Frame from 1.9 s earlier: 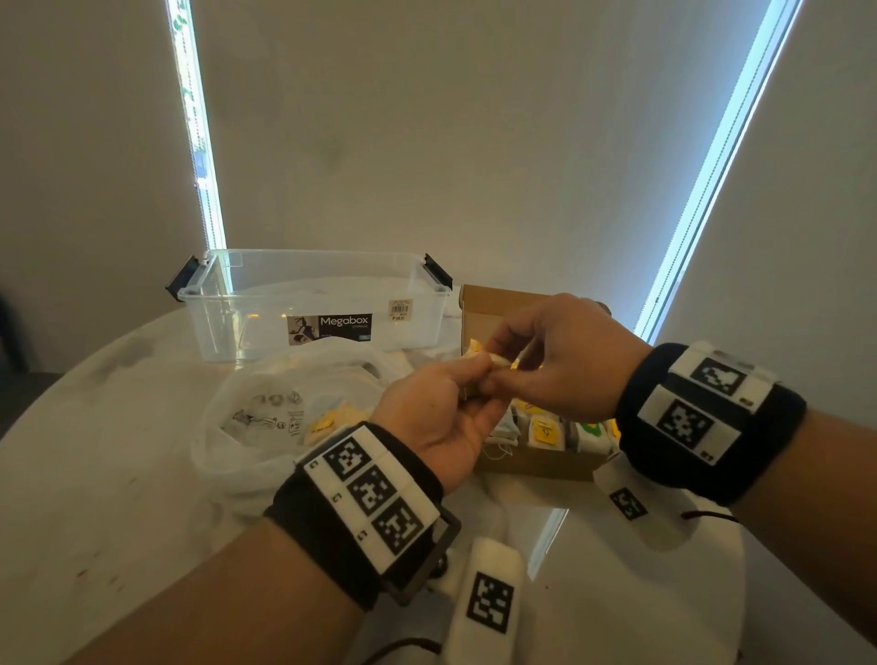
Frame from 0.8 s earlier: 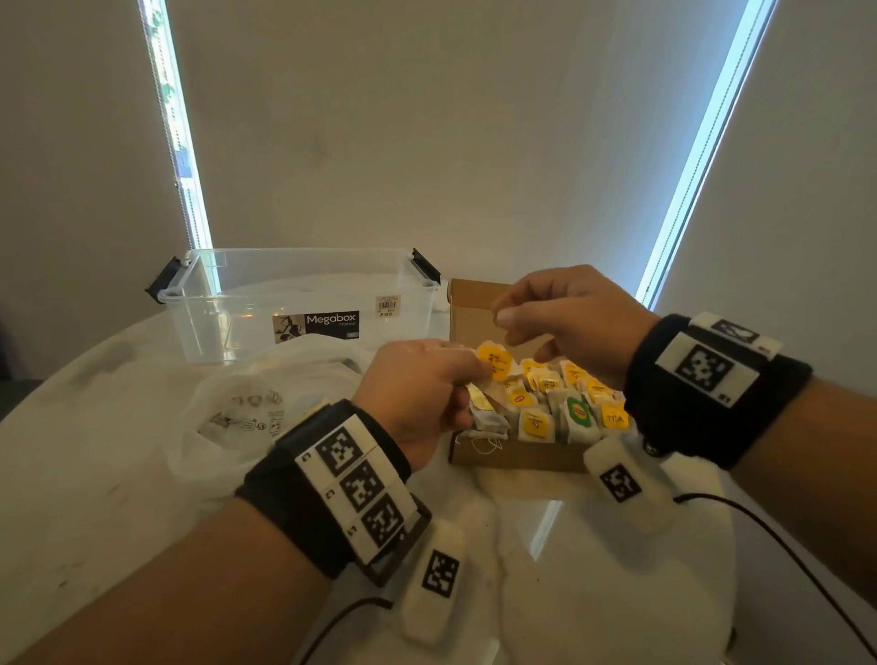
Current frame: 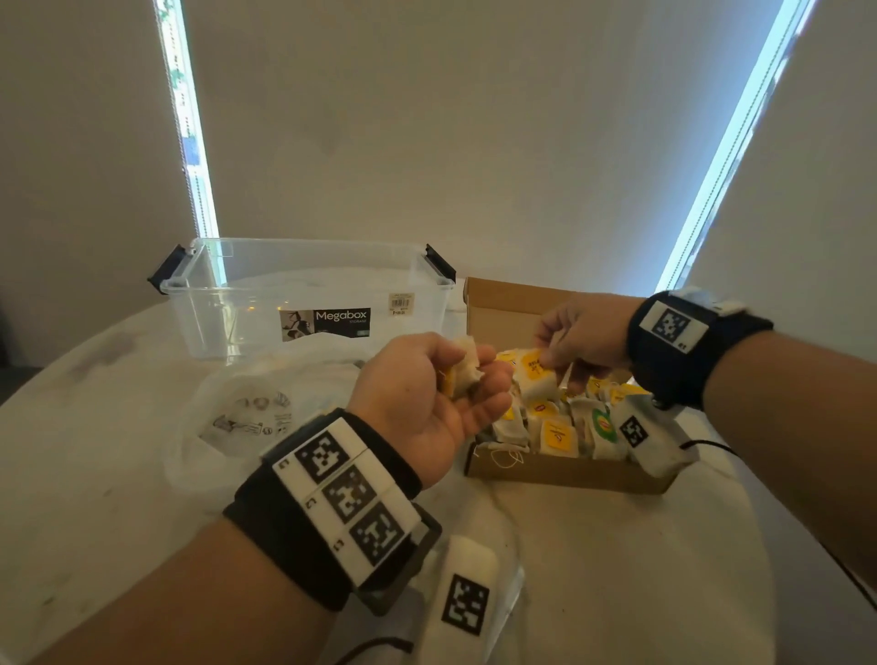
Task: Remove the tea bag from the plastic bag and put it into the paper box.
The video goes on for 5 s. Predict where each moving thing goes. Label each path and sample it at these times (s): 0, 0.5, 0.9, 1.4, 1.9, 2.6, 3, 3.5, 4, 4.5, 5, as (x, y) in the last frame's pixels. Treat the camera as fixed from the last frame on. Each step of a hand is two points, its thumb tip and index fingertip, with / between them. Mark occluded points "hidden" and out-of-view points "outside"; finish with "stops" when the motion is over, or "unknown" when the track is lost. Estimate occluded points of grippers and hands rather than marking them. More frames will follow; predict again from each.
white plastic bag: (249, 422) (249, 422) (249, 422) (249, 422) (249, 422) (249, 422) (249, 422) (289, 481) (314, 492) (317, 448) (296, 399)
tea bag with yellow tag: (536, 374) (515, 365) hidden hidden hidden hidden hidden hidden hidden hidden hidden
tea bag with yellow tag: (462, 367) (473, 370) (523, 353) (545, 369) (531, 354) (523, 376) hidden hidden hidden hidden hidden
tea bag with yellow tag: hidden hidden hidden hidden hidden hidden hidden hidden hidden (321, 361) (376, 372)
left hand: (460, 355)/(495, 353) (445, 325)/(506, 356) (500, 376)/(523, 361) (508, 369)/(508, 352) (524, 343)/(519, 339) (408, 316)/(423, 300) (291, 330)/(298, 299) (256, 486)/(275, 430) (267, 490)/(272, 435) (266, 457)/(262, 365) (374, 326)/(422, 321)
right hand: (541, 363)/(540, 364) (493, 319)/(510, 318) (504, 347)/(512, 354) (537, 360)/(545, 368) (531, 351)/(524, 349) (515, 379)/(521, 371) (405, 331)/(400, 326) (318, 458)/(304, 409) (312, 446)/(313, 431) (334, 371)/(325, 363) (383, 365)/(382, 346)

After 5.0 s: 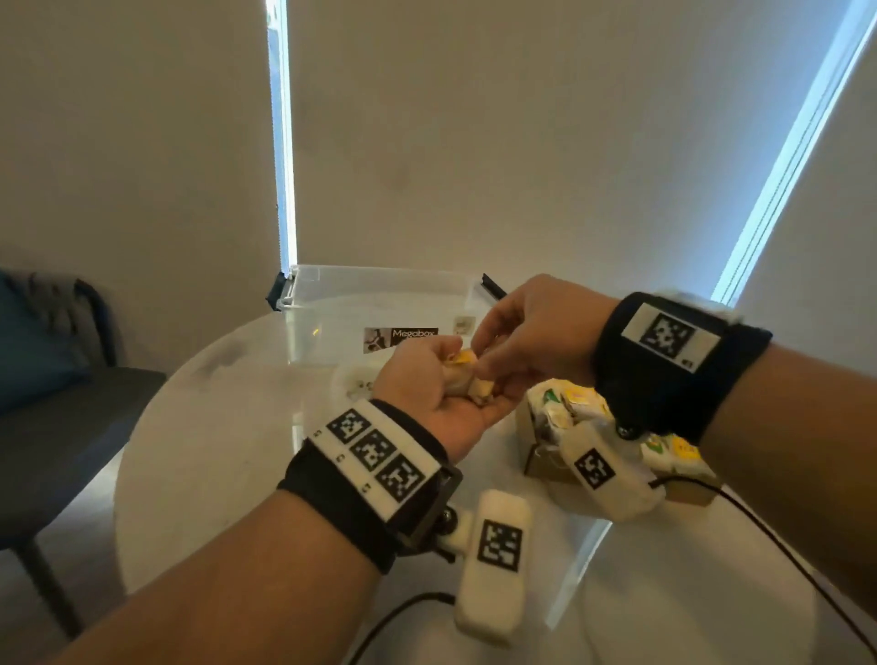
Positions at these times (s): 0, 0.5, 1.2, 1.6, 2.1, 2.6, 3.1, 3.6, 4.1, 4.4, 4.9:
tea bag with yellow tag: (466, 377) (582, 378) (604, 399) (567, 413) (612, 386) hidden hidden hidden hidden hidden hidden
tea bag with yellow tag: hidden hidden hidden hidden (539, 404) (554, 410) (569, 409) (599, 388) (638, 380) (608, 421) (601, 427)
tea bag with yellow tag: hidden hidden hidden hidden hidden hidden hidden (567, 419) (528, 405) (537, 404) (541, 400)
left hand: (467, 341)/(501, 339) (588, 394)/(580, 369) (588, 390)/(596, 378) (583, 393)/(594, 382) (544, 368)/(579, 387) (552, 377)/(602, 399) (550, 375)/(601, 390) (599, 386)/(600, 385) (531, 369)/(552, 380) (538, 395)/(555, 382) (556, 391)/(572, 390)
right hand: (475, 371)/(472, 357) (594, 357)/(573, 336) (617, 342)/(612, 361) (613, 403)/(576, 369) (607, 379)/(604, 380) (580, 378)/(590, 367) (565, 415)/(583, 408) (606, 379)/(623, 386) (638, 374)/(636, 363) (606, 417)/(607, 407) (590, 411)/(589, 406)

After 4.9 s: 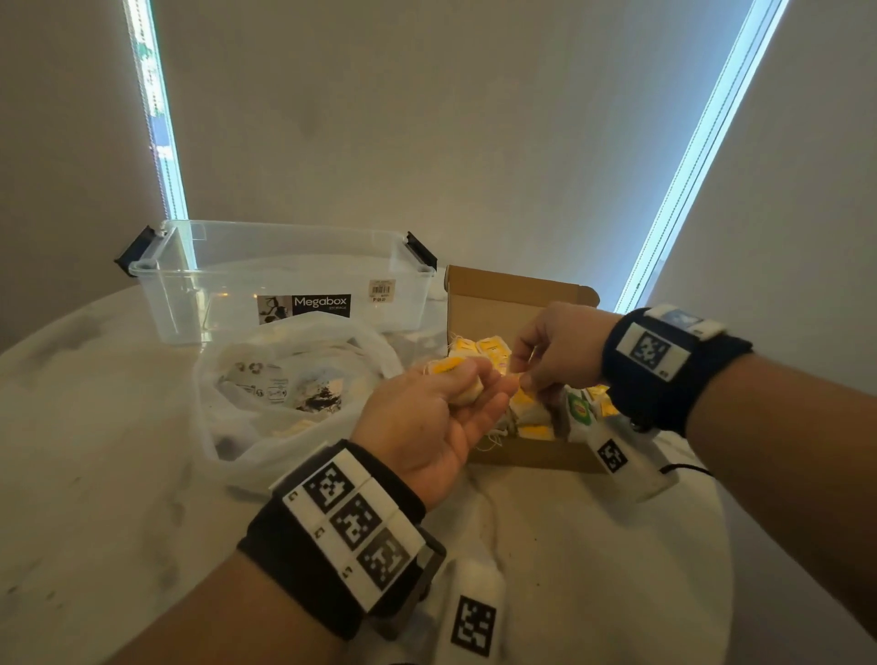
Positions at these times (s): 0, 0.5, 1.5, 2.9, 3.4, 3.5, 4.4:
white plastic bag: (288, 395) (288, 395) (288, 395) (268, 441) (263, 434) (258, 435) (263, 383)
tea bag with yellow tag: (456, 376) (489, 385) (531, 360) hidden hidden hidden hidden
tea bag with yellow tag: hidden hidden hidden hidden (287, 443) (287, 443) (366, 355)
left hand: (472, 364)/(491, 363) (509, 389)/(524, 368) (539, 419)/(528, 397) (246, 450)/(261, 417) (240, 468)/(240, 380) (247, 469)/(251, 380) (288, 277)/(270, 302)
right hand: (515, 382)/(513, 377) (499, 331)/(511, 332) (535, 341)/(531, 343) (338, 443)/(310, 468) (320, 463)/(315, 452) (294, 453)/(306, 414) (374, 352)/(380, 341)

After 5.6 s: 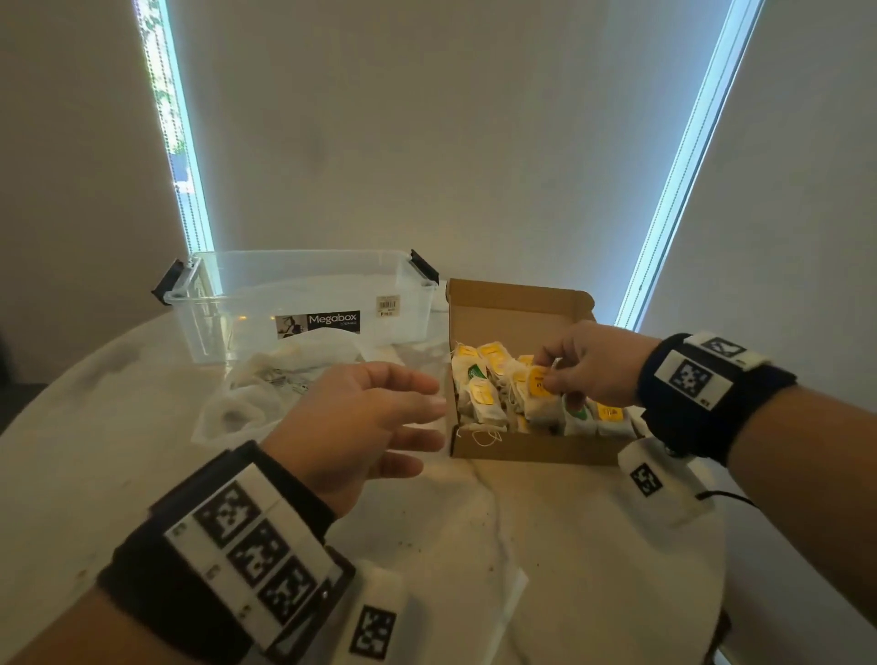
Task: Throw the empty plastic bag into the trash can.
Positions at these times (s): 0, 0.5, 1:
white plastic bag: (281, 388) (281, 388) (273, 421)
tea bag with yellow tag: (541, 388) (531, 402) hidden
left hand: (443, 400)/(443, 386) (376, 444)/(357, 421) (264, 432)/(239, 438)
right hand: (537, 380)/(530, 382) (515, 382)/(519, 347) (356, 418)/(357, 392)

